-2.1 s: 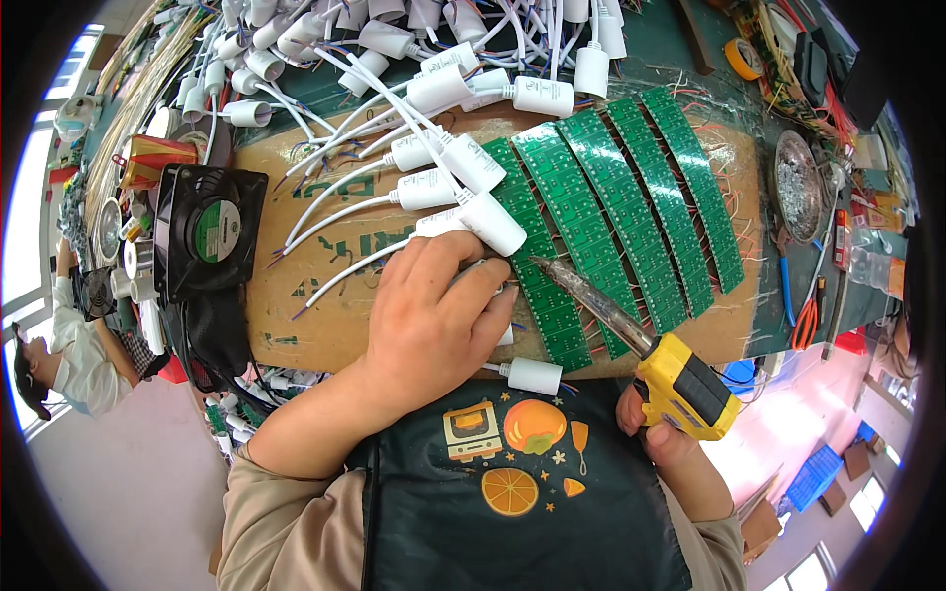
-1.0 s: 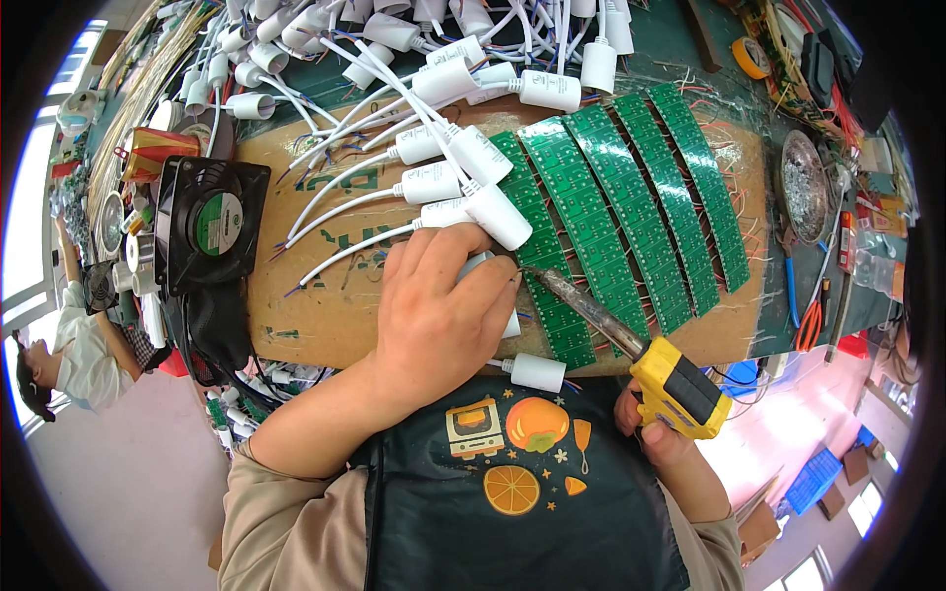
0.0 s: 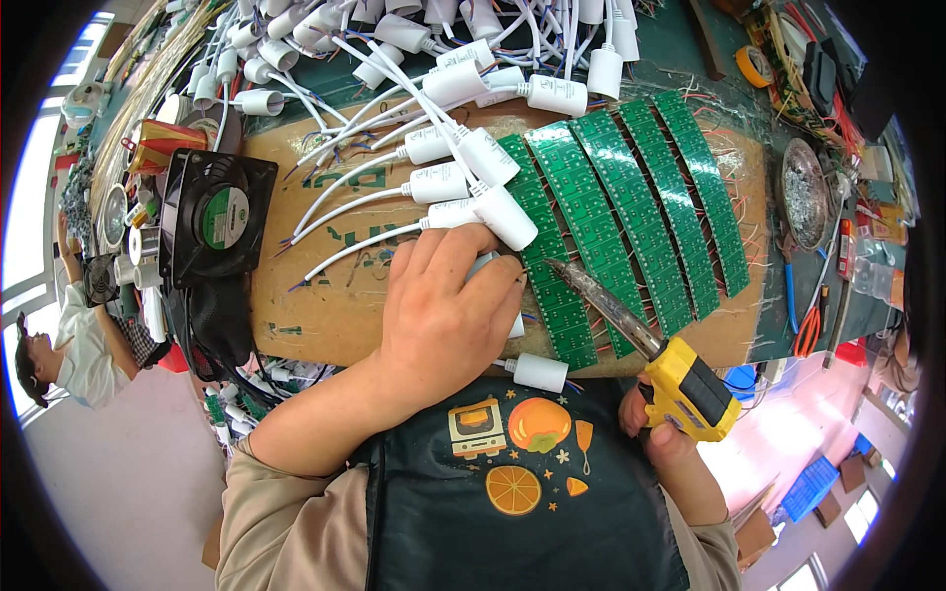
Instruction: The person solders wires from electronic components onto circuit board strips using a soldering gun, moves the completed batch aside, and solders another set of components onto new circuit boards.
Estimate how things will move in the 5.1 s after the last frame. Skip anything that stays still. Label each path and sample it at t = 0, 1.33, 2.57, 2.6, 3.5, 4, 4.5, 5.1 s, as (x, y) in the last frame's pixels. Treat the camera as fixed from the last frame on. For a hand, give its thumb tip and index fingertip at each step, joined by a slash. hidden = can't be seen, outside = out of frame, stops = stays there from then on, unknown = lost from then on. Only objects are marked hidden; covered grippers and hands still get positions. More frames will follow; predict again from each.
yellow soldering gun: (683, 386) (680, 381) (680, 384) (680, 384) (673, 390) (680, 392) (740, 371) (742, 359)
white lamp socket with cable: (482, 266) (499, 298) (501, 298) (501, 298) (500, 291) (501, 291) (502, 293) (481, 287)
left hand: (505, 281)/(511, 267) (505, 306)/(513, 289) (498, 301)/(506, 286) (498, 300)/(506, 285) (509, 286)/(507, 278) (509, 285)/(507, 276) (509, 289)/(510, 275) (465, 316)/(464, 270)
right hand: (656, 442)/(639, 367) (653, 437)/(633, 366) (651, 437)/(636, 381) (651, 437)/(637, 380) (641, 434)/(636, 418) (648, 441)/(637, 398) (697, 418)/(703, 318) (705, 404)/(698, 321)

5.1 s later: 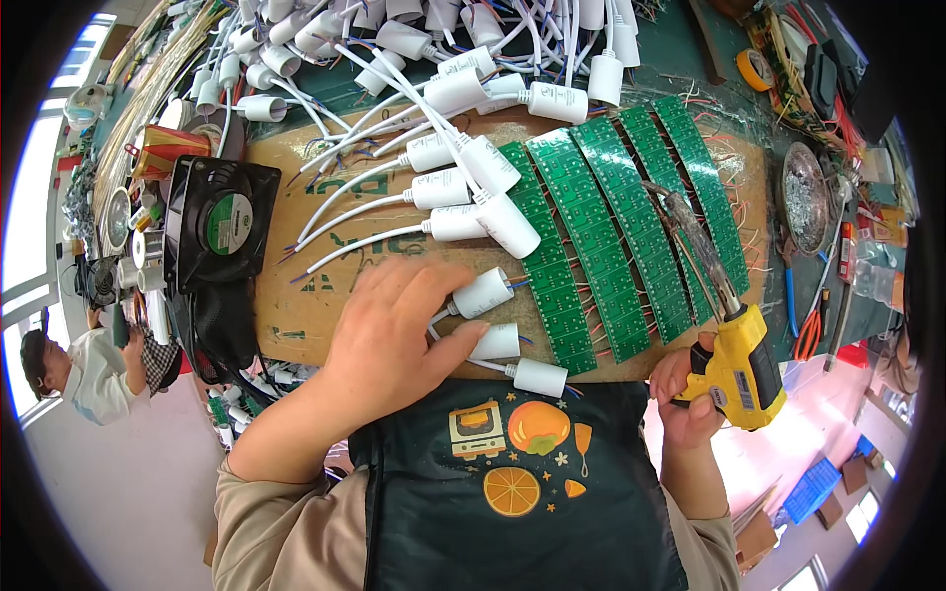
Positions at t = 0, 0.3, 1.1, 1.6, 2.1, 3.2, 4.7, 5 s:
yellow soldering gun: (741, 363) (741, 357) (740, 358) (717, 391) (678, 415) (672, 409) (675, 418) (672, 419)
white lamp socket with cable: (482, 293) (487, 261) (493, 266) stops
white lamp socket with cable: (495, 341) (495, 341) (481, 309) (490, 303) hidden hidden hidden hidden
left hand: (466, 320)/(465, 276) (459, 293)/(477, 258) (479, 326)/(507, 293) (501, 318)/(511, 299) (511, 309)/(509, 295) (504, 305)/(506, 301) stops
right hand: (703, 408)/(697, 325) (708, 404)/(699, 320) (708, 403)/(698, 321) (679, 441)/(669, 367) (640, 456)/(636, 433) (637, 445)/(631, 433) (639, 454)/(637, 442) (640, 454)/(637, 446)

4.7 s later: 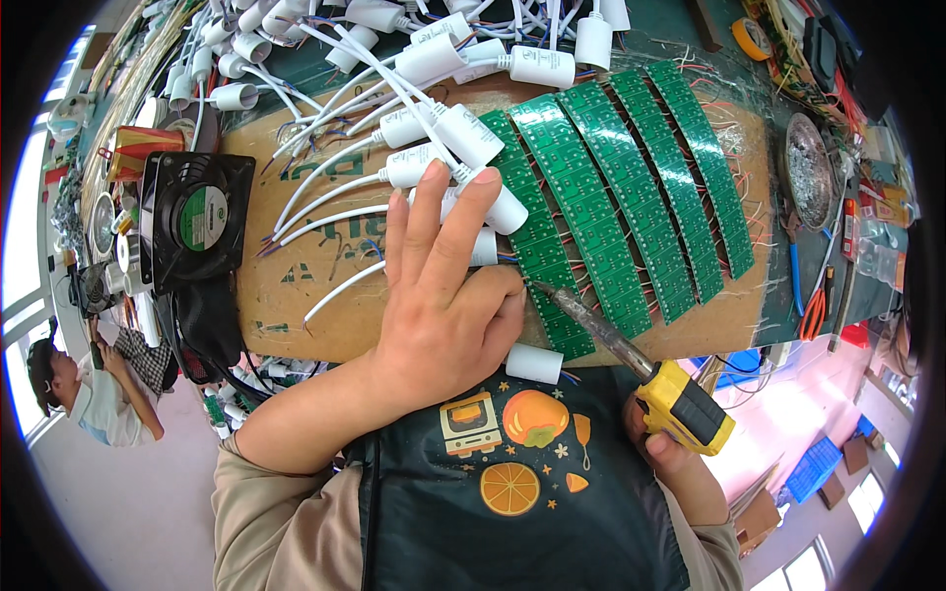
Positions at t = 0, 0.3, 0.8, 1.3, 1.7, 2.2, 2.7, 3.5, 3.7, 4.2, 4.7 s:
yellow soldering gun: (678, 402) (676, 403) (681, 404) (694, 398) (735, 378) (737, 363) (742, 356) (689, 406) (682, 416) stops
white lamp socket with cable: hidden hidden hidden hidden (487, 297) (514, 231) (512, 253) stops
right hand: (641, 441)/(640, 427) (643, 441)/(640, 432) (642, 442)/(637, 426) (657, 441)/(643, 412) (698, 428)/(685, 346) (706, 409)/(689, 325) (709, 407)/(689, 324) (650, 448)/(642, 424) (644, 451)/(642, 432) stops

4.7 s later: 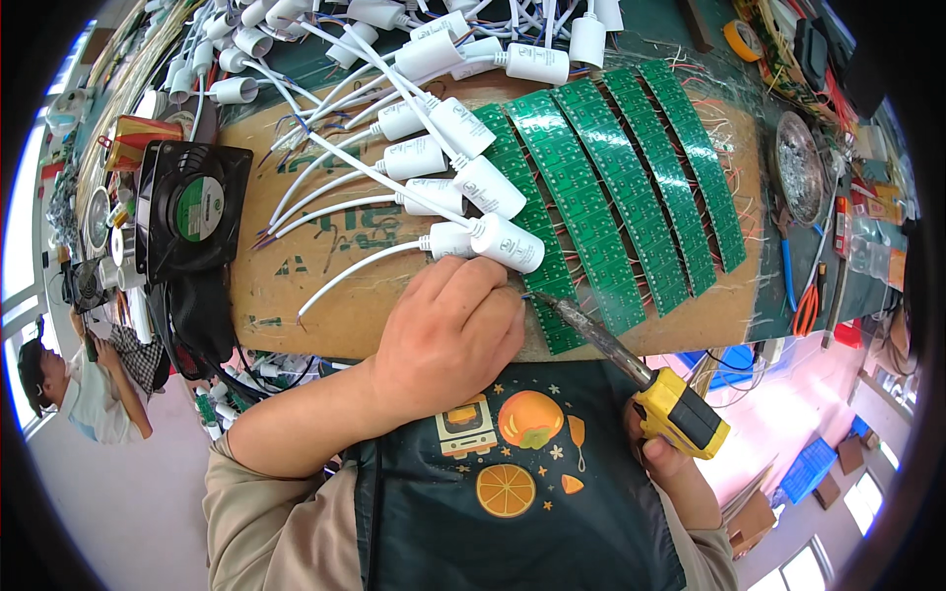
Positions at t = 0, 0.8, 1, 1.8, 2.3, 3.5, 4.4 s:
yellow soldering gun: (674, 409) (684, 382) (680, 375) (675, 393) (677, 396) (749, 336) (745, 331)
left hand: (505, 309)/(514, 299) (510, 302)/(509, 296) (512, 299)/(511, 293) (509, 304)/(514, 300) (509, 307)/(513, 303) (470, 303)/(468, 266) (201, 144)/(377, 26)
right hand: (636, 445)/(635, 430) (664, 432)/(645, 370) (650, 429)/(649, 362) (645, 433)/(641, 393) (645, 439)/(642, 404) (718, 386)/(704, 303) (718, 382)/(693, 294)

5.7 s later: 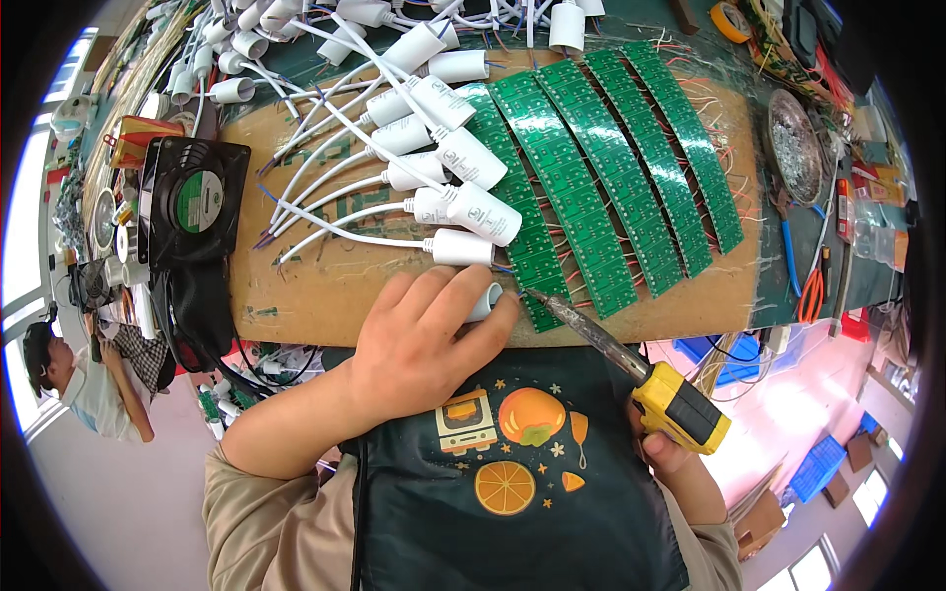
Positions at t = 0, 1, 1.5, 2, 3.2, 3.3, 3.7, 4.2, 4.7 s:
yellow soldering gun: (674, 405) (676, 403) (674, 403) (687, 402) (706, 388) (708, 389) (696, 401) (672, 417) (670, 418)
white lamp socket with cable: (426, 41) (426, 41) (426, 41) (426, 41) (422, 32) (368, 20) (491, 358) (492, 325) hidden
left hand: (473, 324)/(510, 301) (475, 327)/(511, 301) (477, 333)/(510, 302) (478, 335)/(511, 304) (420, 38)/outside outside (481, 383)/(512, 363) (481, 355)/(516, 330) (486, 357)/(517, 326)
right hand: (639, 437)/(644, 428) (644, 439)/(640, 421) (644, 439)/(641, 420) (653, 446)/(641, 412) (676, 439)/(662, 366) (678, 441)/(665, 359) (662, 443)/(648, 404) (638, 451)/(639, 438) (635, 450)/(640, 439)

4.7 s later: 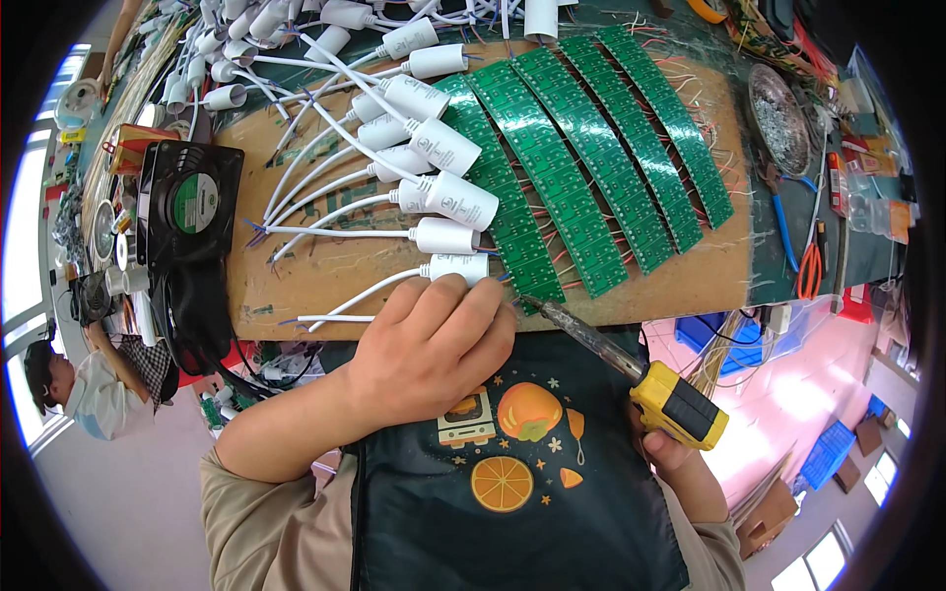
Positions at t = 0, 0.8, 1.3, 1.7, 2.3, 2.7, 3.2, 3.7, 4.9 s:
yellow soldering gun: (673, 402) (677, 403) (675, 405) (674, 405) (822, 324) (824, 247) (814, 230) (814, 230) (816, 216)
white lamp socket with cable: (461, 201) (461, 201) (461, 201) (461, 201) (461, 201) (461, 201) (457, 224) (450, 237) hidden
white lamp socket with cable: (446, 236) (446, 236) (446, 236) (446, 236) (446, 236) (446, 236) (444, 249) (444, 258) hidden
left hand: (478, 344)/(507, 311) (480, 341)/(507, 311) (487, 343)/(509, 314) (485, 342)/(507, 314) (472, 343)/(500, 309) (435, 314)/(427, 222) (364, 239)/(356, 148) (348, 203)/(354, 146) unknown
right hand: (638, 437)/(643, 426) (647, 441)/(640, 418) (644, 440)/(642, 426) (644, 438)/(644, 425) (794, 360)/(785, 278) (811, 259)/(796, 218) (801, 244)/(785, 207) (801, 243)/(784, 204) (801, 229)/(786, 196)

